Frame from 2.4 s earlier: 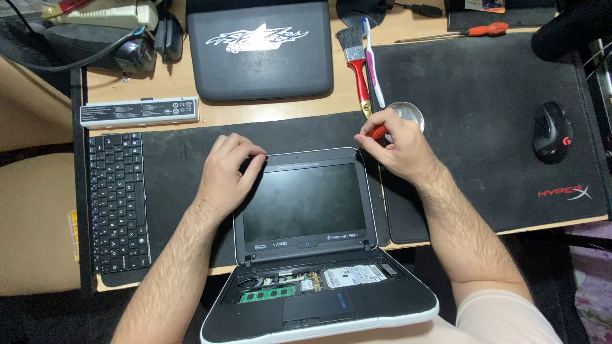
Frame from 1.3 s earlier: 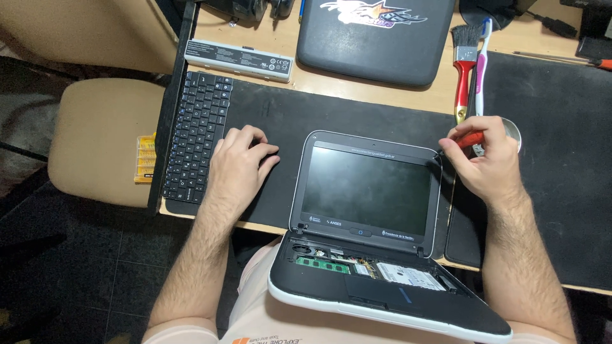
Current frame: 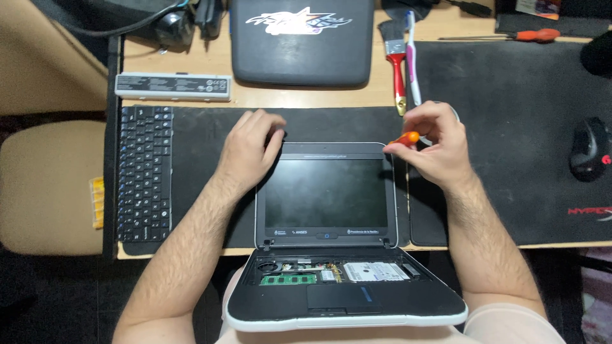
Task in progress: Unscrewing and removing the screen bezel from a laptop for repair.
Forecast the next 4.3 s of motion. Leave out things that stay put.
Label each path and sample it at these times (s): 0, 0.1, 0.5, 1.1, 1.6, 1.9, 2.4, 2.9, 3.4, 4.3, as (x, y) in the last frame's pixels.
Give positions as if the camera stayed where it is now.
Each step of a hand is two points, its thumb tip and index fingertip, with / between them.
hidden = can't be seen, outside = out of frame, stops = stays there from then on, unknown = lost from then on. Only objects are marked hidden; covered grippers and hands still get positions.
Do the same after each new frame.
orange-handled screwdriver: (405, 140) (405, 141) (403, 133) (401, 134) (401, 131) (410, 129) (401, 132) (398, 129) (403, 124) (470, 93)
left hand: (282, 130)/(282, 128) (285, 138)/(281, 139) (285, 142)/(282, 142) (286, 143)/(283, 143) (286, 143)/(283, 142) (286, 142)/(284, 142) (286, 142)/(284, 142) (286, 142)/(284, 141) (286, 144)/(283, 141) (280, 139)/(279, 139)
right hand: (389, 143)/(409, 113) (389, 144)/(410, 125) (402, 134)/(395, 121) (407, 118)/(403, 117) (412, 117)/(402, 119) (406, 129)/(407, 116) (405, 125)/(398, 120) (412, 116)/(389, 102) (405, 122)/(395, 98) (452, 97)/(448, 100)

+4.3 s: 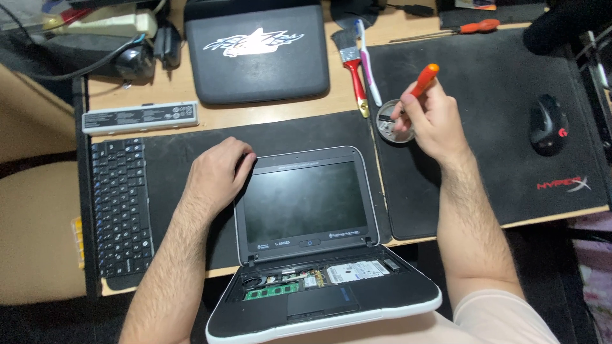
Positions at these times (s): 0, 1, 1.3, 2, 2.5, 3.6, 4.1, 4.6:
orange-handled screwdriver: (419, 88) (230, 144) (231, 146) (233, 146) (233, 144) (237, 151) (233, 149) (230, 150)
left hand: (250, 154)/(250, 155) (232, 170)/(238, 165) (232, 169)/(237, 166) (233, 170)/(237, 166) (230, 170)/(237, 166) (216, 147)/(206, 153) (224, 151)/(216, 165) (227, 157)/(224, 165)
right hand: (403, 94)/(402, 96) (232, 155)/(215, 128) (234, 157)/(218, 134) (235, 158)/(223, 135) (233, 157)/(222, 132) (228, 156)/(225, 137) (229, 143)/(225, 142) (225, 140)/(220, 142)

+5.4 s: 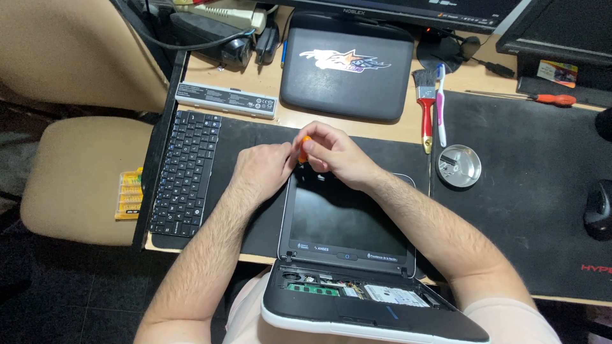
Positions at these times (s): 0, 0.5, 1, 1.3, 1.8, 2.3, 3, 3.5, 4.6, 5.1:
open netbook laptop with exposed internals: (346, 256) (346, 257) (346, 257) (347, 257) (355, 259) (355, 260) (355, 265) (356, 261) (355, 265) (354, 265)
orange-handled screwdriver: (304, 150) (304, 144) (306, 141) (313, 136) (495, 152) (518, 153) (442, 164) (472, 177) (428, 268) (430, 275)
left hand: (294, 154)/(284, 162) (291, 154)/(285, 161) (292, 155)/(285, 161) (293, 153)/(285, 160) (299, 156)/(287, 165) (300, 156)/(288, 164) (316, 161)/(305, 165) (305, 160)/(309, 161) (282, 180)/(292, 175) (281, 185)/(289, 174)
right hand: (303, 141)/(297, 140) (312, 130)/(290, 130) (309, 132)/(291, 121) (321, 124)/(301, 120) (470, 159)/(481, 142) (500, 151)/(499, 149) (434, 172)/(424, 172) (456, 180)/(445, 178) (420, 271)/(439, 271) (438, 288)/(431, 278)

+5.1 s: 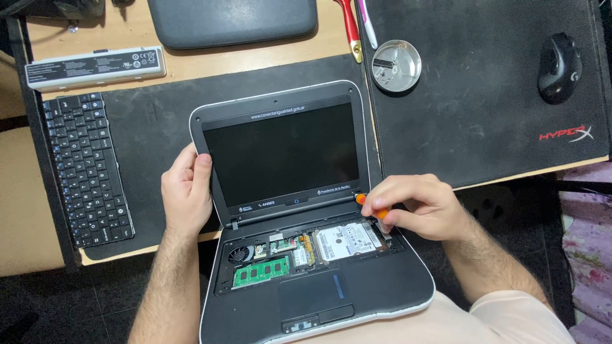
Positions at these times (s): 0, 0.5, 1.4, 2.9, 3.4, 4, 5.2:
orange-handled screwdriver: (371, 205) (377, 201) (376, 206) (380, 181) (377, 183) (376, 201) (444, 62)
left hand: (199, 154)/(207, 138) (207, 176)/(215, 155) (205, 176)/(213, 154) stops
right hand: (382, 216)/(372, 208) (394, 198)/(377, 192) (386, 198)/(358, 191) (377, 188)/(358, 169) (371, 193)/(356, 176) (365, 221)/(370, 194) (415, 67)/(419, 58)

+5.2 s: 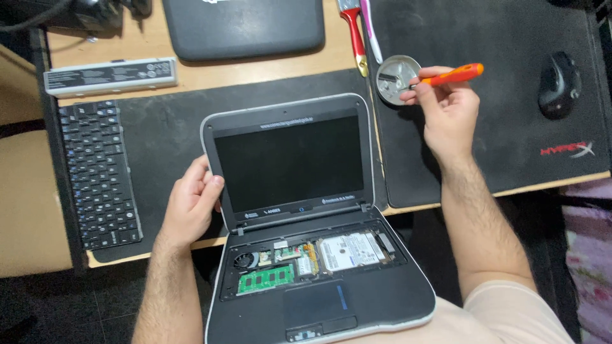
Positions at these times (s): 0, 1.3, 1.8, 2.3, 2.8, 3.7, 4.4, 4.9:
orange-handled screwdriver: (447, 77) (244, 216) (234, 226) (221, 238) (224, 232) stops
left hand: (214, 179)/(220, 157) (232, 211)/(225, 167) stops
right hand: (419, 81)/(423, 73) (251, 223)/(235, 217) (230, 239)/(211, 240) (227, 237)/(206, 238) (220, 225)/(207, 240) (226, 245)/(216, 233) (223, 238)/(216, 242) (220, 236)/(212, 240)

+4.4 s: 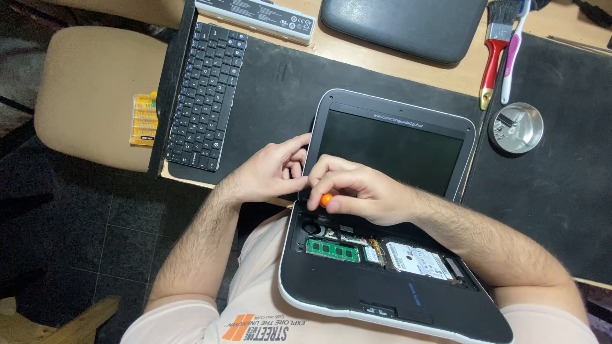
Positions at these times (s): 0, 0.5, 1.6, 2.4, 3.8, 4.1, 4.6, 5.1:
orange-handled screwdriver: (326, 201) (325, 199) (334, 179) (333, 198) (329, 178) (327, 179) (331, 167) (333, 171)
right hand: (324, 205)/(310, 205) (324, 201)/(309, 202) (331, 186)/(318, 174) (329, 214)/(317, 206) (332, 184)/(310, 174) (329, 183)/(308, 174) (333, 167)/(319, 155) (334, 172)/(323, 161)

